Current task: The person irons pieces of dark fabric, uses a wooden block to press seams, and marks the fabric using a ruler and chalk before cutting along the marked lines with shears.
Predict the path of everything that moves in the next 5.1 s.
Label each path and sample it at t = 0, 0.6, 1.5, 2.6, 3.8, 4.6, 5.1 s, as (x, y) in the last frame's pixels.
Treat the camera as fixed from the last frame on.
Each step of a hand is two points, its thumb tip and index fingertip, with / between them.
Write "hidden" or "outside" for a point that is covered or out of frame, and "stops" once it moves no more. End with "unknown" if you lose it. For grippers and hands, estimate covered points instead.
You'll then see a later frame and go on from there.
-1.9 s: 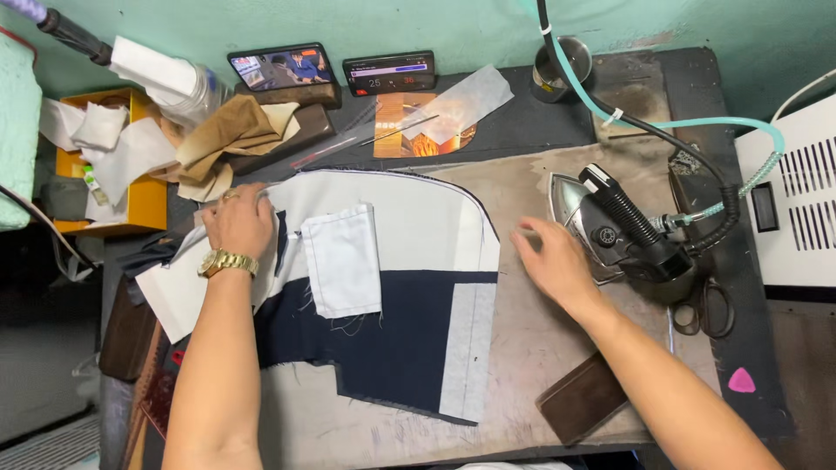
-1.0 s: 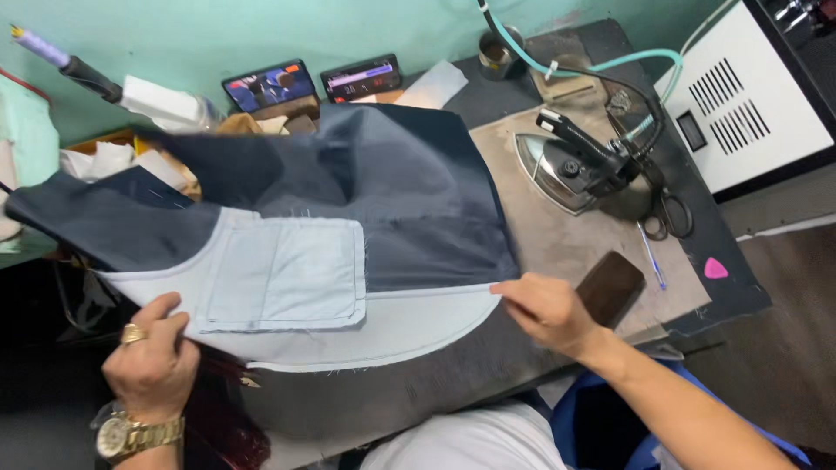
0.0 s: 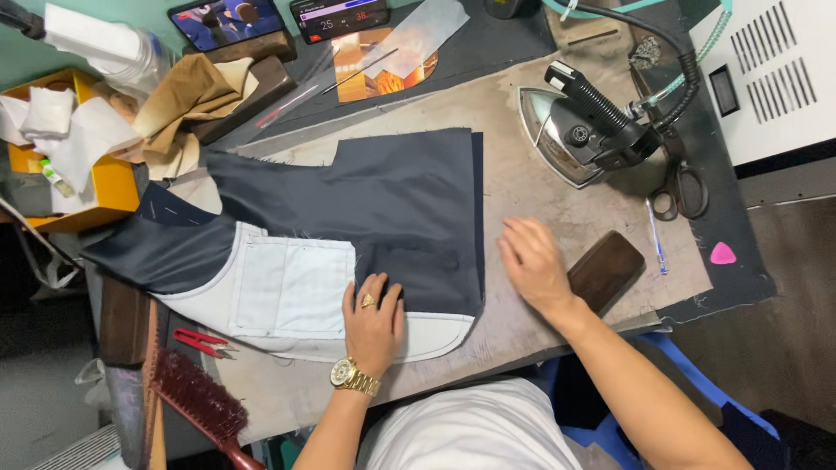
large tailor's shears: (677, 172) (664, 159) (497, 270) (733, 151) (662, 168) (681, 174) (391, 265)
blue pen: (656, 238) (656, 238) (656, 238) (656, 238) (622, 234) (635, 242) (635, 242)
left hand: (399, 301)/(400, 285) (393, 278)/(397, 266) (372, 280)/(378, 268) (478, 306)/(477, 313) (334, 253)/(329, 235) (354, 324)/(358, 304) (232, 122)/(234, 108)
right hand: (495, 240)/(497, 233) (663, 199)/(671, 176) (525, 303)/(536, 275) (700, 187)/(710, 201) (656, 210)/(650, 205) (675, 201)/(702, 190) (406, 294)/(416, 318)

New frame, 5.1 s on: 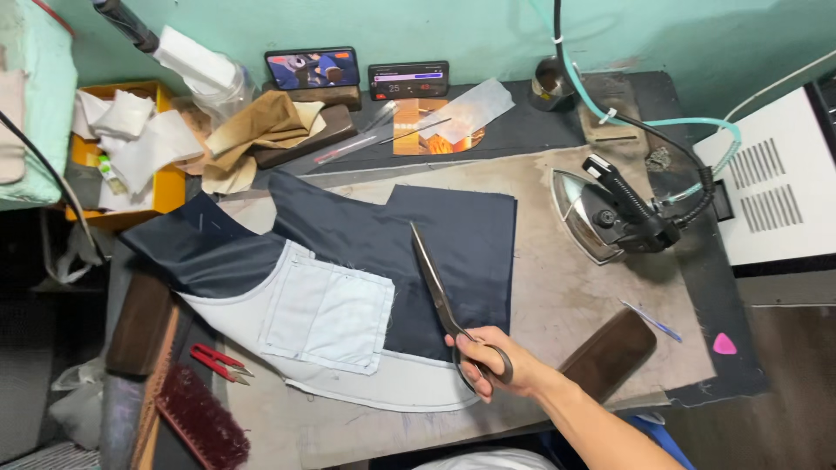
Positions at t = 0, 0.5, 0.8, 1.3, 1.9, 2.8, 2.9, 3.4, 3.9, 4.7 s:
navy and white jacket panel: (346, 287) (346, 287) (346, 287) (346, 287) (346, 287) (346, 287) (346, 287) (356, 281) (366, 280) (378, 304)
large tailor's shears: (444, 307) (399, 280) (398, 276) (655, 248) (683, 257) (682, 266) stops
left hand: (374, 159)/(379, 149) (330, 293)/(335, 278) (369, 368)/(377, 352) (399, 279)/(396, 261) (445, 288)/(435, 263) (422, 399)/(415, 383) (420, 407)/(410, 396) (387, 392)/(394, 398) (250, 346)/(271, 327) (292, 234)/(269, 249)
right hand: (453, 337)/(457, 363) (410, 288)/(401, 313) (407, 283)/(398, 306) (614, 309)/(611, 300) (663, 280)/(690, 267) (521, 389)/(515, 384) (523, 387)/(519, 377) (475, 408)/(473, 400) (529, 341)/(516, 322) (482, 211)/(489, 218)

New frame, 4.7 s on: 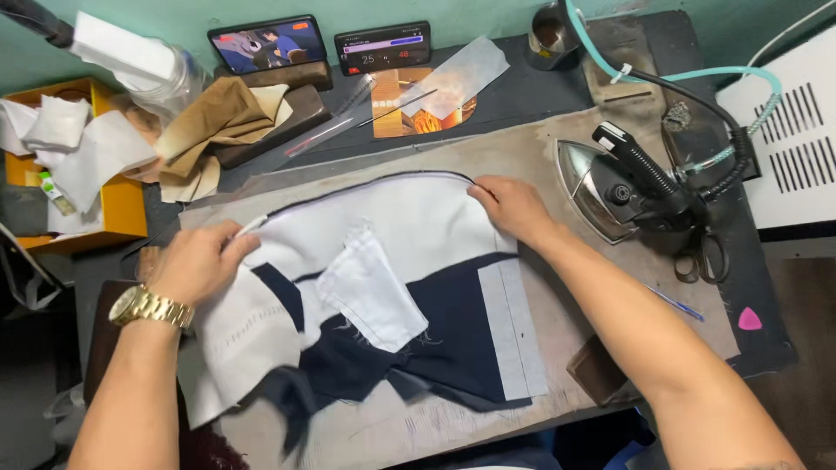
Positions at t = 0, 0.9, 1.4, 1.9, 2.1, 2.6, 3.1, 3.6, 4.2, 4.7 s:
navy and white jacket panel: (366, 300) (345, 285) (339, 281) (339, 273) (339, 273) (348, 276) (339, 277) (347, 290) (344, 285) (339, 284)
left hand: (255, 239)/(232, 258) (297, 207)/(296, 182) (398, 249)/(404, 220) (411, 421)/(408, 411) (416, 384)/(422, 354) (366, 363)/(375, 350) (367, 337)/(374, 324) (369, 390)/(339, 385) (347, 357)/(332, 342) (383, 247)/(373, 217)
right hand: (471, 191)/(479, 197) (428, 237)/(428, 213) (448, 235)/(451, 211) (483, 312)/(480, 303) (513, 395)/(514, 376) (518, 368)/(520, 357) (450, 307)/(452, 294) (438, 313)/(435, 304) (480, 254)/(473, 243) (460, 227)/(459, 206)

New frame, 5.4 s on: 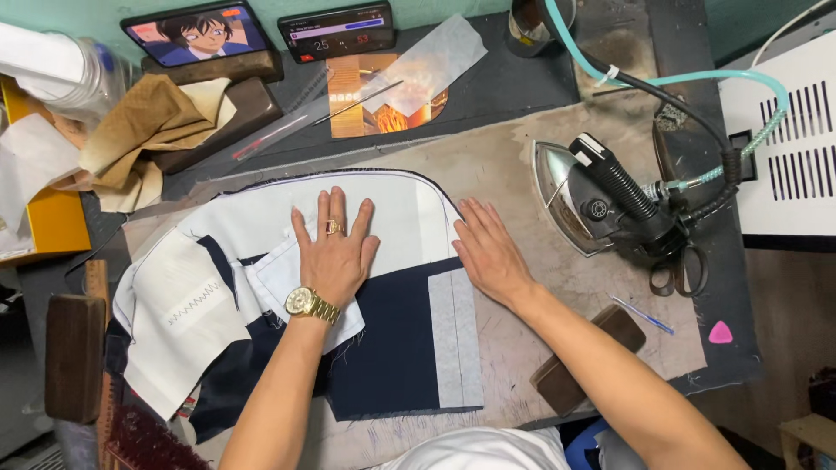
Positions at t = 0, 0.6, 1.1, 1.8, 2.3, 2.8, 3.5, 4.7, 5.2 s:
steam iron: (607, 202) (607, 202) (603, 204) (596, 207) (438, 224) (433, 222) (447, 215) (565, 210) (565, 210)
dark wooden pressing block: (590, 359) (590, 359) (597, 354) (371, 187) (371, 187) (371, 187) (371, 187) (386, 214) (393, 187)
left hand: (378, 236)/(374, 202) (432, 299)/(438, 266) (578, 365)/(601, 345) (423, 271)/(425, 246) (462, 341)/(457, 309) stops
right hand: (449, 246)/(452, 224) (516, 254)/(523, 234) (624, 254)/(609, 215) (579, 187)/(583, 180) (407, 253)/(437, 222) (390, 268)/(404, 224) (399, 258)/(418, 212) (395, 244)/(383, 213) (390, 217)/(389, 186)

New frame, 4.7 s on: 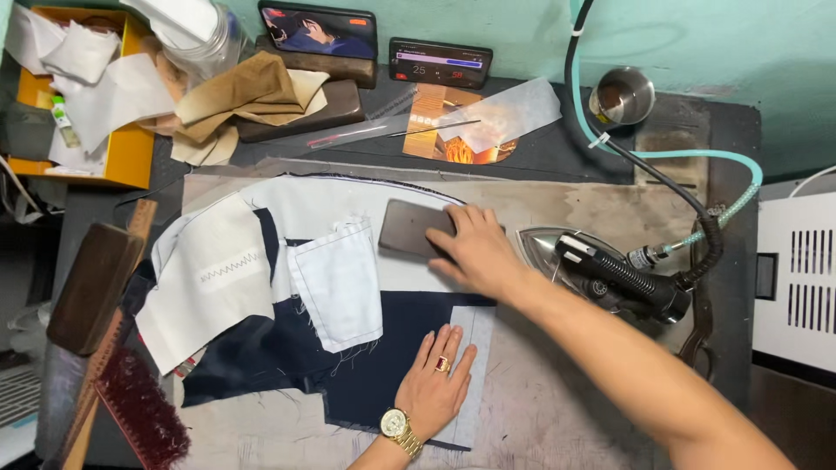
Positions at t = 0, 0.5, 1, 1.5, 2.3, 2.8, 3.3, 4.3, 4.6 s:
steam iron: (601, 274) (601, 274) (601, 274) (601, 274) (601, 274) (589, 274) (586, 274) (581, 267) (570, 262)
dark wooden pressing block: (431, 232) (444, 210) (470, 229) stops
left hand: (469, 372)/(473, 346) (469, 375)/(475, 347) (440, 361)/(443, 340) (427, 400)/(429, 382) (437, 411)/(447, 392) (453, 442)/(466, 428) (410, 446)/(420, 429) (435, 450)/(447, 427) (419, 429)/(425, 406)
right hand: (432, 262)/(429, 231) (432, 237)/(439, 208) (536, 357)/(535, 348) (468, 392)/(466, 379) (628, 331)/(636, 305) (629, 304)/(627, 277) (613, 299)/(618, 266) (632, 311)/(626, 283) (578, 269)/(586, 234)

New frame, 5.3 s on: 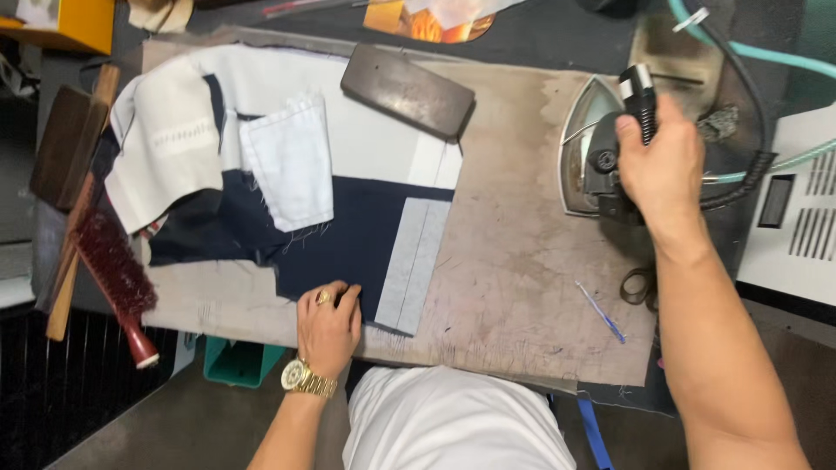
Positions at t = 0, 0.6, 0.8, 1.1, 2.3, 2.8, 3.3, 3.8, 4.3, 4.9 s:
long wooden ruler: (80, 202) (80, 202) (80, 202) (84, 201) (104, 198) (109, 206) (101, 186) (100, 185) (72, 193) (581, 234)
clear plastic ruler: (48, 251) (48, 251) (48, 251) (48, 251) (25, 218) (13, 195) outside stops
left hand: (353, 305)/(358, 286) (280, 311)/(292, 291) (296, 309)/(305, 289) (271, 299)/(279, 287) (93, 240)/(80, 233) (51, 216)/(41, 195) (73, 213)/(82, 219) (93, 242)/(88, 248) (73, 293)/(103, 291) outside
right hand: (624, 119)/(642, 116) (434, 375)/(432, 358) (417, 341)/(415, 333) (381, 299)/(379, 288) (436, 204)/(455, 180) (508, 284)/(527, 271) (491, 290)/(511, 274) (457, 276)/(473, 258) (411, 268)/(417, 258) (477, 252)/(488, 235)

